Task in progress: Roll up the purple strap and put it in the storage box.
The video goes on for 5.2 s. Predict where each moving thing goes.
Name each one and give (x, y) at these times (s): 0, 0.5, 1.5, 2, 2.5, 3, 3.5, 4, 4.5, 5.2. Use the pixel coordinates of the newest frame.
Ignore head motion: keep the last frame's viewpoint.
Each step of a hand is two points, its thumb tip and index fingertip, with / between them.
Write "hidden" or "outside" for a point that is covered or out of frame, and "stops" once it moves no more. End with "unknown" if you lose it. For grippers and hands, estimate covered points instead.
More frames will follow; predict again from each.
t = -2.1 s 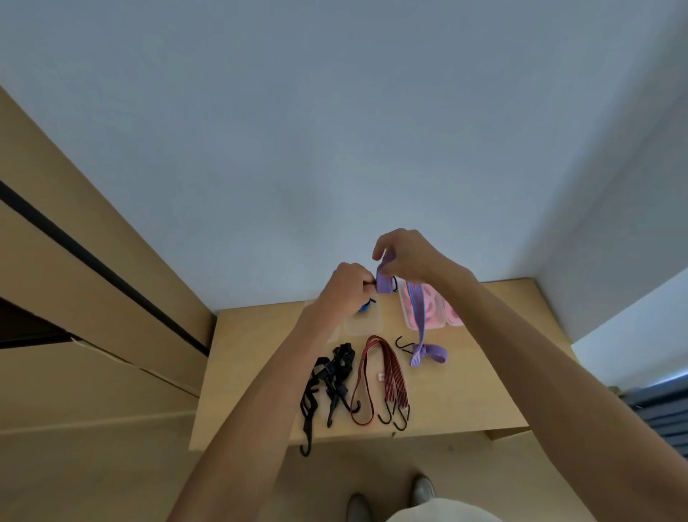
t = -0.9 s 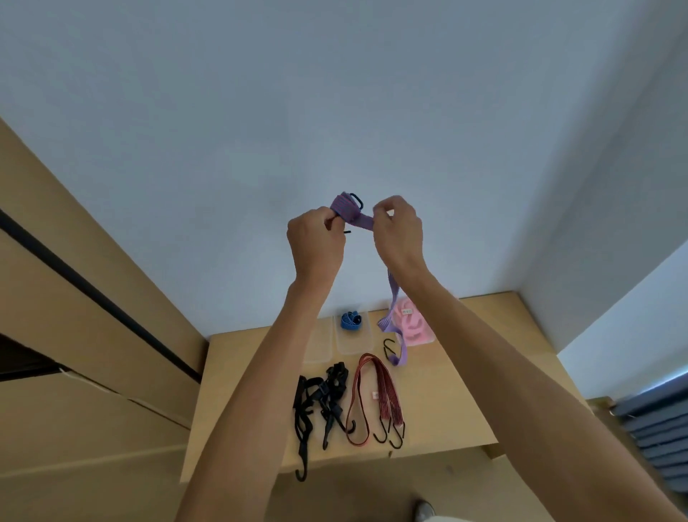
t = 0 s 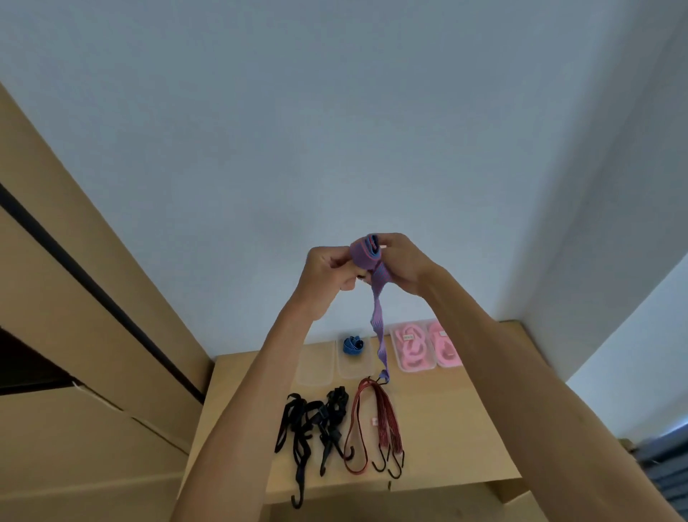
purple strap with black hooks: (367, 254) (364, 212) (353, 269) (369, 269) (351, 247) (348, 251) (333, 255) (355, 273) (360, 269) (367, 262)
left hand: (362, 269)/(365, 272) (363, 225)/(370, 232) (329, 278)/(338, 281) (345, 272)/(353, 273) (332, 250)/(340, 239) (337, 261)/(342, 266) (316, 262)/(315, 275) (337, 273)/(333, 284) (342, 275)/(347, 282) (348, 268)/(351, 270)
right hand: (364, 259)/(353, 260) (368, 240)/(360, 250) (371, 266)/(362, 268) (367, 249)/(360, 248) (348, 241)/(346, 268) (344, 252)/(342, 268) (355, 290)/(350, 283) (362, 271)/(351, 264) (360, 245)/(357, 239) (369, 276)/(363, 274)

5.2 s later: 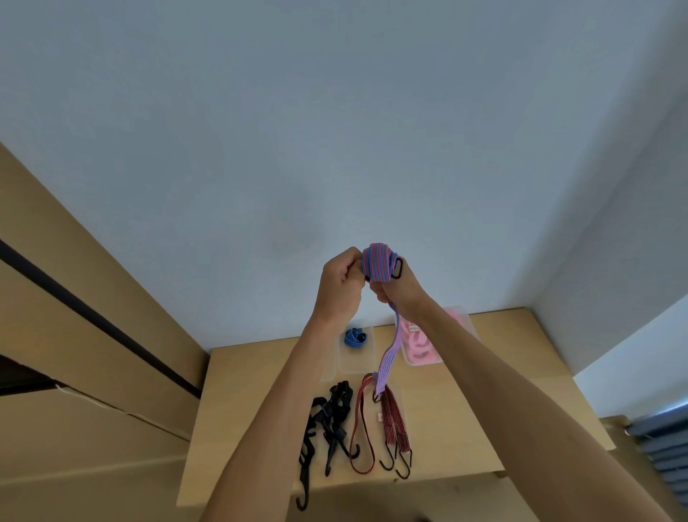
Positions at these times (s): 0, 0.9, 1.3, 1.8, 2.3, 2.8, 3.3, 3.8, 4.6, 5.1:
purple strap with black hooks: (380, 263) (359, 295) (319, 256) (293, 247) (349, 293) (381, 268) (324, 261) (360, 303) (374, 309) (350, 273)
left hand: (357, 270)/(363, 275) (337, 293)/(334, 297) (298, 265)/(302, 270) (271, 260)/(276, 264) (329, 290)/(328, 298) (353, 267)/(357, 276) (303, 268)/(308, 274) (343, 293)/(339, 299) (362, 314)/(376, 313) (336, 294)/(342, 292)
right hand: (380, 276)/(374, 277) (371, 274)/(352, 269) (377, 310)/(360, 304) (360, 312)/(352, 312) (356, 271)/(351, 272) (379, 265)/(367, 267) (354, 294)/(353, 304) (370, 288)/(356, 293) (381, 292)/(365, 293) (374, 293)/(374, 301)

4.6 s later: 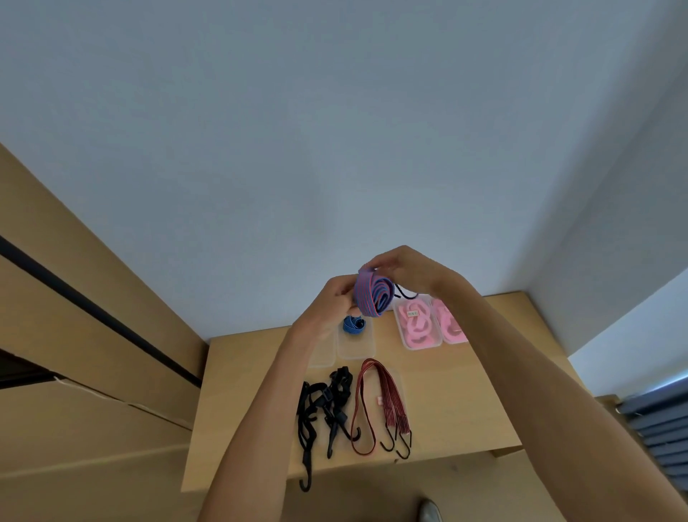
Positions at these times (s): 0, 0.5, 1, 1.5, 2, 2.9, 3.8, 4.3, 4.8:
purple strap with black hooks: (373, 293) (349, 257) (345, 262) (349, 263) (358, 268) (350, 275) (336, 264) stops
left hand: (361, 298)/(376, 297) (335, 279)/(341, 277) (327, 273)/(330, 279) (331, 271)/(333, 276) (343, 289)/(354, 278) (340, 295)/(352, 281) (321, 286)/(324, 284) (326, 287)/(331, 278) (334, 285)/(338, 278)
right hand: (380, 275)/(364, 277) (373, 277)/(373, 285) (375, 260)/(373, 260) (374, 252)/(361, 246) (369, 243)/(361, 243) (374, 266)/(366, 255) (363, 288)/(352, 283) (351, 277)/(349, 279) (360, 257)/(355, 264)

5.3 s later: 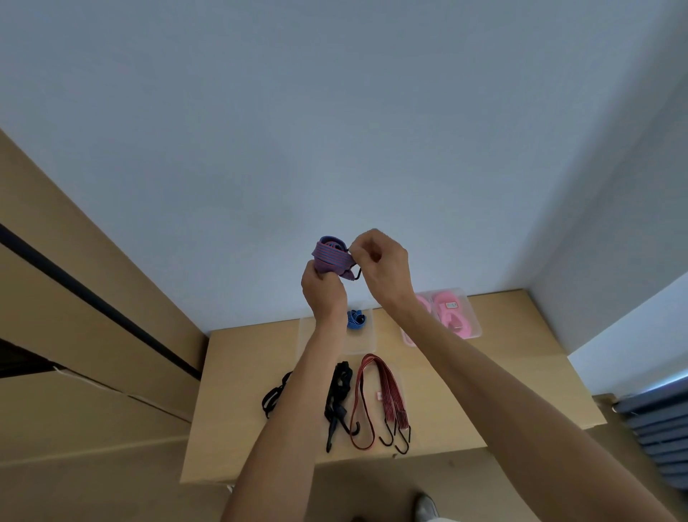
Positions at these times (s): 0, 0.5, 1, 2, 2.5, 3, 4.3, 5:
purple strap with black hooks: (333, 256) (327, 248) (357, 244) (369, 269) (380, 323) (349, 330) (358, 333) (351, 336)
left hand: (330, 280)/(336, 272) (329, 269)/(335, 260) (348, 258)/(346, 267) (376, 269)/(373, 260) (370, 320)/(369, 317) (355, 334)/(347, 326) (354, 333)/(347, 328) (348, 335)/(346, 323)
right hand: (359, 251)/(356, 252) (344, 256)/(340, 246) (366, 255)/(372, 239) (383, 266)/(379, 259) (392, 325)/(390, 327) (361, 320)/(361, 320) (364, 328)/(364, 323) (354, 332)/(354, 330)

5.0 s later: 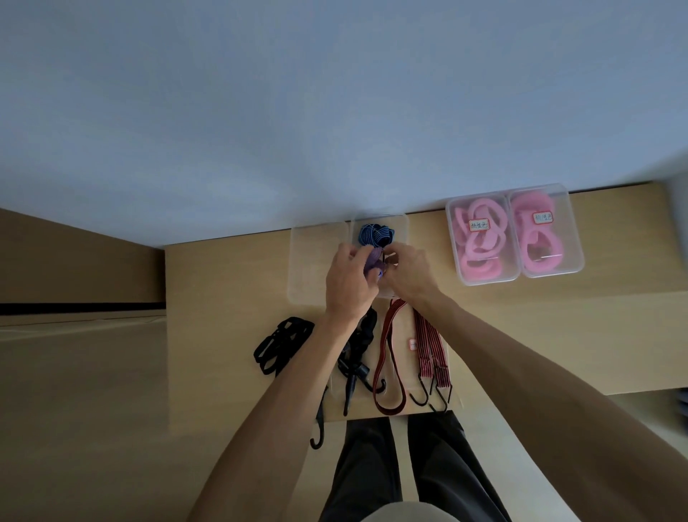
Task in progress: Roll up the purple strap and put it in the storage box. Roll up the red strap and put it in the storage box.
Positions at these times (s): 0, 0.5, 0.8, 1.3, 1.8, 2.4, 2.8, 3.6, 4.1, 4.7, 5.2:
purple strap with black hooks: (375, 262) (370, 266) (366, 270) (369, 276) (365, 267) (364, 273) stops
red striped strap with black hooks: (425, 349) (425, 349) (425, 349) (425, 349) (425, 349) (425, 349) (425, 349) (423, 335) (422, 333) (458, 327) (473, 237)
left hand: (374, 271)/(370, 249) (352, 273)/(362, 260) (346, 276)/(355, 255) (346, 281)/(355, 258) (352, 275)/(357, 260) (345, 283)/(352, 275) (374, 338)/(371, 325) (430, 382)/(420, 381) (419, 386)/(416, 383) (458, 318)/(460, 292) (451, 252)/(430, 265)
right hand: (383, 264)/(381, 256) (360, 266)/(374, 254) (374, 264)/(372, 255) (379, 262)/(376, 254) (364, 277)/(368, 256) (400, 274)/(398, 258) (427, 320)/(421, 309) (445, 372)/(453, 364) (451, 366)/(451, 354) (468, 315)/(454, 304) (476, 316)/(500, 313)

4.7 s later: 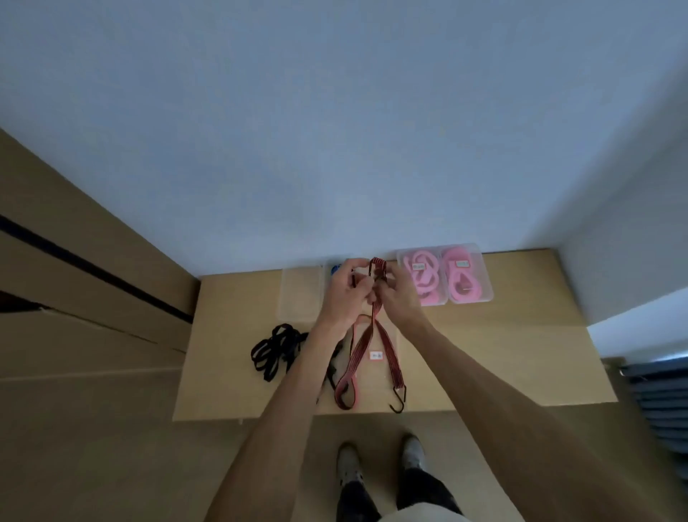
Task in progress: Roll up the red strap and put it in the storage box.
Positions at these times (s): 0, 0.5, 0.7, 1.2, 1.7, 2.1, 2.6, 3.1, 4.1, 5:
red striped strap with black hooks: (376, 296) (357, 220) (334, 205) (344, 201) (285, 150) (295, 193) (319, 172) (286, 188) (344, 229) (277, 162)
left hand: (370, 281)/(370, 266) (344, 221)/(337, 229) (310, 201)/(313, 209) (319, 201)/(311, 225) (260, 153)/(268, 172) (265, 187)/(267, 204) (296, 178)/(307, 186) (266, 198)/(277, 206) (319, 227)/(320, 236) (247, 173)/(254, 185)
right hand: (379, 284)/(371, 278) (353, 247)/(368, 251) (348, 241)/(349, 226) (347, 166)/(341, 166) (289, 168)/(304, 192) (307, 217)/(306, 197) (337, 186)/(327, 195) (314, 213)/(315, 226) (322, 207)/(315, 219) (303, 185)/(292, 204)

